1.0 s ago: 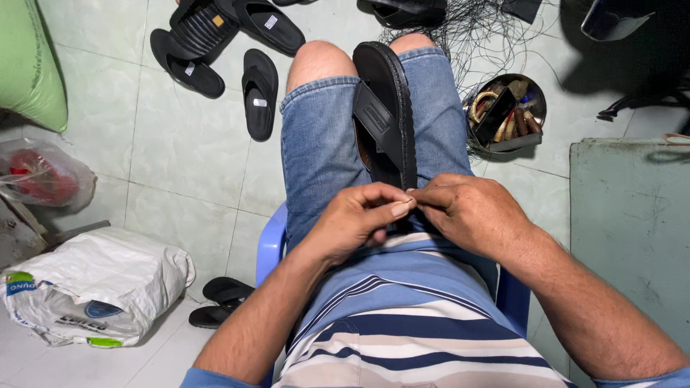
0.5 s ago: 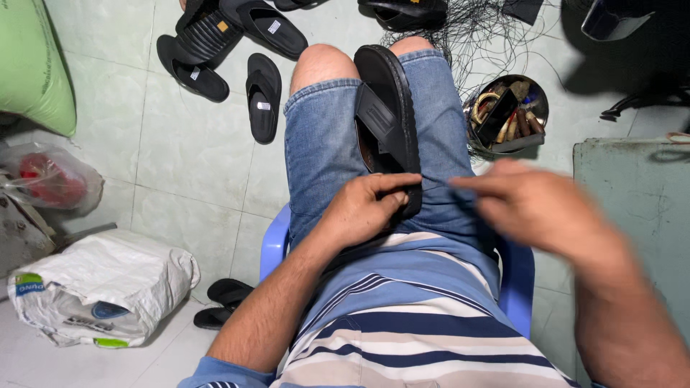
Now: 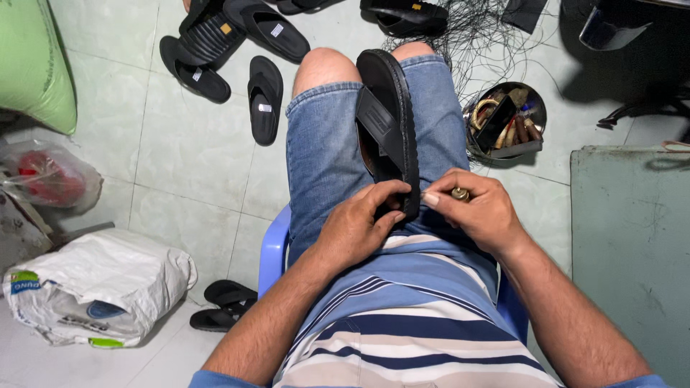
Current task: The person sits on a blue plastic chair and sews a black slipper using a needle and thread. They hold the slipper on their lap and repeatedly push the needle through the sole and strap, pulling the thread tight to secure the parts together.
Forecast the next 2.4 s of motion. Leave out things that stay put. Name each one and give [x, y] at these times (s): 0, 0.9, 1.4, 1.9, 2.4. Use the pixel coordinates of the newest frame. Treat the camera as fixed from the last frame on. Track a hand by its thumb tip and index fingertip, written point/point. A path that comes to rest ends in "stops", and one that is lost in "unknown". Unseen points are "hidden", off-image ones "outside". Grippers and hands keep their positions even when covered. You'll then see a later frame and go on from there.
sewing awl with brass collar: [460, 194] [565, 141] [447, 194] [448, 200] hidden
black sewing thread: [420, 193] [462, 169] [347, 199] [404, 194] [352, 181]
left hand: [402, 216]/[408, 185] [370, 205]/[379, 197] [338, 203]/[344, 214] [390, 195]/[399, 182] [310, 180]/[325, 191]
right hand: [427, 199]/[428, 195] [546, 118]/[560, 106] [423, 193]/[421, 190] [420, 199]/[415, 195] [432, 202]/[420, 189]

